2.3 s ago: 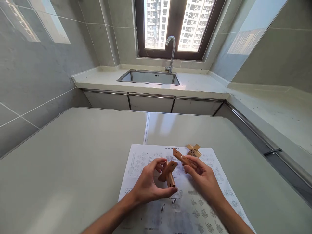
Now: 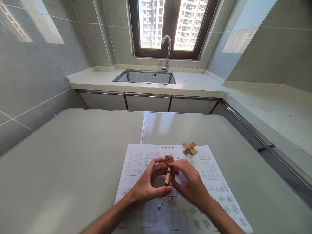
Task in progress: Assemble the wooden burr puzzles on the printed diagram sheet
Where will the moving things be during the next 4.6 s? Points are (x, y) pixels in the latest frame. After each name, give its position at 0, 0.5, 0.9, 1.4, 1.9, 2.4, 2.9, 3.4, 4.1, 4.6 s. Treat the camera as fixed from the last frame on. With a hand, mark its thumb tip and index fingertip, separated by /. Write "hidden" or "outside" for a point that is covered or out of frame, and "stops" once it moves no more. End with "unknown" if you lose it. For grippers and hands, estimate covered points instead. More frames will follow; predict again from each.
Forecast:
flat wooden piece with wide notch: (167, 166) (167, 166) (167, 166) (167, 166) (167, 166) (167, 166) (167, 173) (166, 174) (138, 151) (134, 154)
flat wooden piece with closed slot: (170, 166) (174, 164) (173, 163) (174, 162) (178, 155) (173, 160) (169, 165) (168, 166) (136, 145) (133, 147)
flat wooden piece with narrow notch: (168, 177) (171, 180) (169, 180) (168, 178) (172, 183) (169, 176) (170, 182) (168, 183) (143, 154) (141, 156)
left hand: (173, 192)/(169, 162) (170, 189)/(168, 188) (164, 190)/(162, 191) (164, 187)/(161, 189) (166, 183)/(161, 191) (160, 171)/(157, 180) (164, 176)/(163, 169) (170, 186)/(171, 168) (144, 154)/(139, 144) (168, 185)/(173, 172)
right hand: (174, 174)/(168, 166) (177, 170)/(173, 164) (179, 169)/(172, 164) (180, 169)/(172, 159) (184, 162)/(177, 154) (181, 162)/(174, 159) (177, 166)/(169, 162) (179, 165)/(174, 159) (180, 165)/(175, 162) (178, 167)/(173, 171)

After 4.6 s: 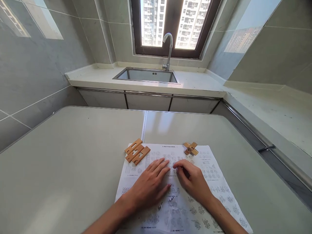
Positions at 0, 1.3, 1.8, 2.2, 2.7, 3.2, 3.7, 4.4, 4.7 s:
chunky wooden burr puzzle: (191, 149) (191, 149) (191, 149) (191, 149) (191, 149) (190, 149) (180, 153) (168, 173) (171, 181)
left hand: (168, 185)/(174, 172) (168, 185)/(173, 172) (167, 185)/(173, 171) (167, 184)/(174, 171) (168, 184)/(173, 171) (167, 183)/(173, 172) (165, 179)/(171, 164) (175, 192)/(167, 157) (179, 205)/(169, 161)
right hand: (179, 167)/(174, 171) (178, 167)/(173, 171) (178, 167)/(174, 171) (177, 167)/(173, 171) (181, 162)/(181, 148) (183, 158)/(187, 144) (183, 158)/(179, 158) (177, 172)/(175, 171) (172, 185)/(166, 187)

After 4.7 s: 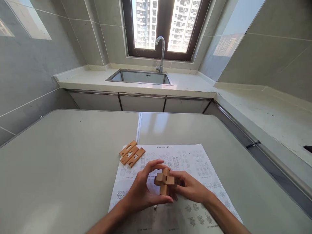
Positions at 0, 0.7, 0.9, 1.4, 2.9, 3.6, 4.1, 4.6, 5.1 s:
chunky wooden burr puzzle: (165, 181) (165, 182) (163, 181) (164, 177) (161, 168) (159, 170) (152, 167) (137, 162) (137, 162)
left hand: (174, 205)/(163, 162) (173, 207)/(165, 167) (173, 201)/(162, 165) (172, 193)/(162, 165) (164, 178)/(158, 159) (162, 178)/(160, 160) (154, 173)/(162, 164) (156, 176)/(163, 177) (161, 186)/(164, 187)
right hand: (166, 185)/(162, 188) (169, 183)/(165, 183) (167, 182)/(166, 180) (165, 185)/(163, 173) (170, 168)/(166, 169) (166, 175)/(169, 175) (166, 177)/(162, 173) (167, 175)/(163, 174) (170, 174)/(164, 175)

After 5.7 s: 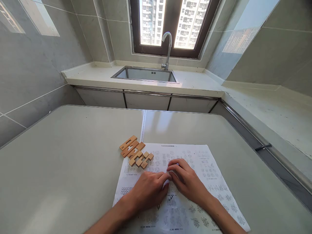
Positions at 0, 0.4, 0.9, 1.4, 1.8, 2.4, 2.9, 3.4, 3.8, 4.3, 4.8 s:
left hand: (164, 184)/(167, 185) (164, 183)/(167, 186) (164, 183)/(168, 184) (164, 184)/(168, 185) (164, 183)/(168, 185) (165, 185)/(169, 187) (136, 147)/(134, 141) (135, 148)/(130, 143) (134, 150)/(128, 145) (131, 151)/(126, 146) (127, 148)/(125, 144)

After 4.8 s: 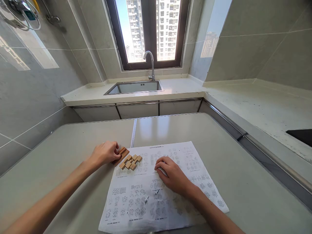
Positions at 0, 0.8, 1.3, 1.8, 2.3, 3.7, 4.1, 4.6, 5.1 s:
flat wooden piece with wide notch: (122, 155) (123, 155) (123, 156) (138, 158) (158, 160) (172, 164) (171, 169) stops
flat wooden piece with closed slot: (121, 151) (122, 153) (122, 153) (134, 157) (155, 159) (165, 155) (162, 157) (164, 155) (164, 155)
flat wooden piece with narrow notch: (122, 158) (124, 157) (124, 158) (139, 160) (160, 158) (142, 153) (142, 155) (145, 155) (152, 163)
left hand: (119, 155)/(117, 152) (117, 160)/(119, 157) (116, 160)/(120, 156) (139, 163)/(141, 159) (163, 157)/(163, 158) (151, 154)/(157, 158) (159, 162)/(159, 162) (153, 160)/(156, 168) (160, 167)/(157, 172)
right hand: (160, 170)/(155, 171) (160, 170)/(155, 172) (160, 170)/(155, 172) (154, 171)/(152, 167) (161, 157)/(159, 160) (165, 153)/(169, 161) (163, 155)/(165, 162) (165, 154)/(167, 160) (166, 154)/(168, 160)

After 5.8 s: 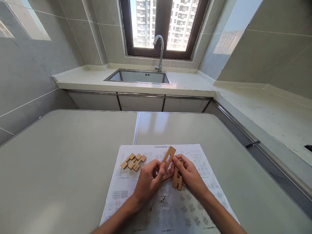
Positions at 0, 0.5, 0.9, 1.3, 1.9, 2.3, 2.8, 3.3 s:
flat wooden piece with wide notch: (178, 177) (175, 154) (169, 155) (167, 156) stops
flat wooden piece with closed slot: (168, 159) (161, 155) (159, 150) (162, 154) (166, 159) (168, 159) (170, 161) (169, 162)
left hand: (166, 163)/(164, 175) (160, 158)/(162, 165) (157, 159)/(158, 160) (156, 162)/(160, 162) (162, 168)/(162, 171) (166, 169)/(162, 168) (165, 168)/(165, 166) (164, 169)/(166, 164)
right hand: (174, 158)/(173, 164) (176, 156)/(171, 153) (175, 158)/(169, 166) (173, 160)/(169, 168) (172, 161)/(168, 171) (171, 164)/(166, 170) stops

